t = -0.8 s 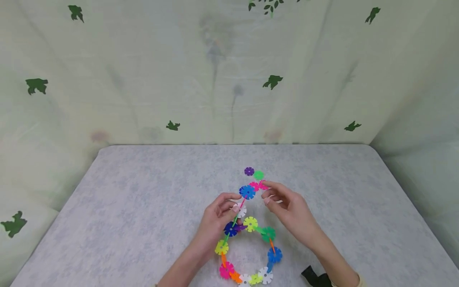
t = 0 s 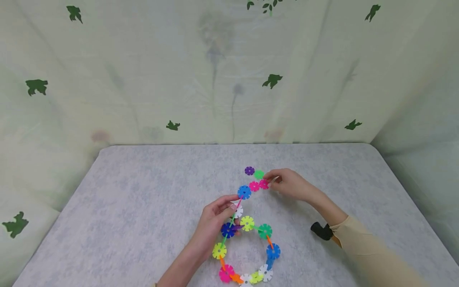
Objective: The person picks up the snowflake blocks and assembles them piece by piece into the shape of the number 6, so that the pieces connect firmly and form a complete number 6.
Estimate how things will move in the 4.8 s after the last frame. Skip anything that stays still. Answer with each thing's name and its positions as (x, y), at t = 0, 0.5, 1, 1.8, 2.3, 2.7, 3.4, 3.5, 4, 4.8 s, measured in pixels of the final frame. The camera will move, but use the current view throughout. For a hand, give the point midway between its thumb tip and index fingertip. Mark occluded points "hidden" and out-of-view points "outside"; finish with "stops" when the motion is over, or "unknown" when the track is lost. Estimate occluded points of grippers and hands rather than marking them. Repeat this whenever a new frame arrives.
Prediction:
multicolored snowflake block assembly: (245, 242) (242, 246) (242, 246) (245, 241) (249, 238) (249, 238) (248, 237) (248, 235) (244, 228) (244, 228)
light blue snowflake block: (245, 192) (241, 197) (240, 199) (243, 193) (249, 190) (249, 190) (247, 189) (246, 190) (239, 183) (238, 186)
pink snowflake block: (264, 184) (265, 187) (272, 193) (264, 191) (260, 187) (259, 188) (255, 188) (255, 188) (250, 183) (250, 183)
left hand: (231, 200) (231, 201) (232, 202) (234, 194) (241, 192) (244, 192) (241, 191) (239, 191) (235, 187) (242, 184)
right hand: (260, 183) (259, 187) (264, 191) (257, 188) (257, 188) (255, 192) (250, 191) (249, 189) (249, 185) (253, 181)

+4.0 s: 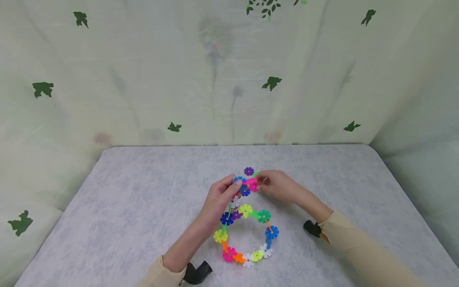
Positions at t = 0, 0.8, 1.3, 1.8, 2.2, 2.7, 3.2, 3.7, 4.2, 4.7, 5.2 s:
light blue snowflake block: (239, 183) (238, 185) (239, 187) (238, 187) (240, 187) (241, 189) (237, 188) (233, 190) (229, 192) stops
pink snowflake block: (253, 187) (261, 183) (264, 183) (262, 183) (262, 184) (262, 186) (259, 184) (247, 180) (242, 181) stops
dark blue snowflake block: (245, 191) (245, 191) (245, 191) (245, 191) (245, 191) (245, 191) (245, 191) (245, 191) (245, 191) (247, 191) (254, 188)
left hand: (235, 186) (242, 183) (243, 185) (244, 185) (245, 186) (248, 188) (246, 184) (237, 178) (232, 180) (234, 183) (234, 183)
right hand: (249, 185) (252, 181) (259, 180) (259, 181) (259, 183) (258, 185) (256, 183) (247, 176) (240, 188) (241, 190) (248, 186)

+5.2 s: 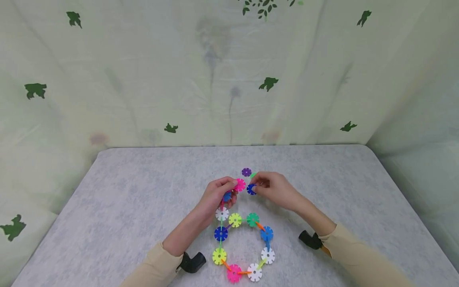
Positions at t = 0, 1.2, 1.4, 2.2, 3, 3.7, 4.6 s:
pink snowflake block: (240, 185) (241, 184) (240, 184) (234, 186) stops
dark blue snowflake block: (252, 189) (248, 185) (248, 185) (242, 187) (238, 187) (239, 184) (242, 184)
light green snowflake block: (253, 175) (253, 175) (253, 175) (255, 176) (253, 182) (249, 184) (249, 183)
right hand: (246, 187) (244, 189) (243, 188) (251, 174) (248, 180) (244, 183) (242, 179)

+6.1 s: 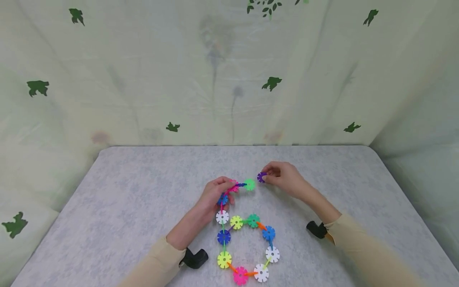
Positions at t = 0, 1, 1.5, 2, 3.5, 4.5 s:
left hand: (229, 184) (230, 182) (228, 180) (227, 181) (242, 180) (242, 181)
right hand: (256, 177) (258, 186) (257, 187) (255, 188) (253, 184) (250, 185)

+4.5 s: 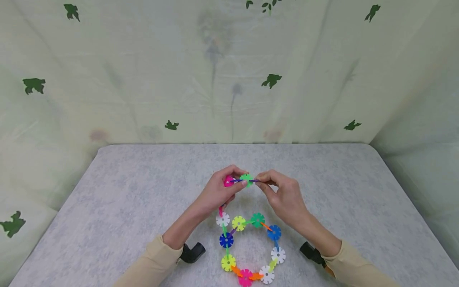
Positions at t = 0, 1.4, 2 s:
multicolored snowflake block assembly: (247, 234) (245, 220) (242, 203)
light blue snowflake block: hidden (223, 189) (223, 176)
pink snowflake block: hidden (228, 181) (227, 170)
pink snowflake block: (229, 181) (233, 175) (232, 166)
dark blue snowflake block: (237, 181) (240, 173) (239, 165)
light green snowflake block: (246, 180) (248, 173) (246, 165)
purple snowflake block: (255, 181) (257, 173) (254, 165)
left hand: (241, 180) (228, 172) (226, 162)
right hand: (249, 184) (255, 216) (252, 201)

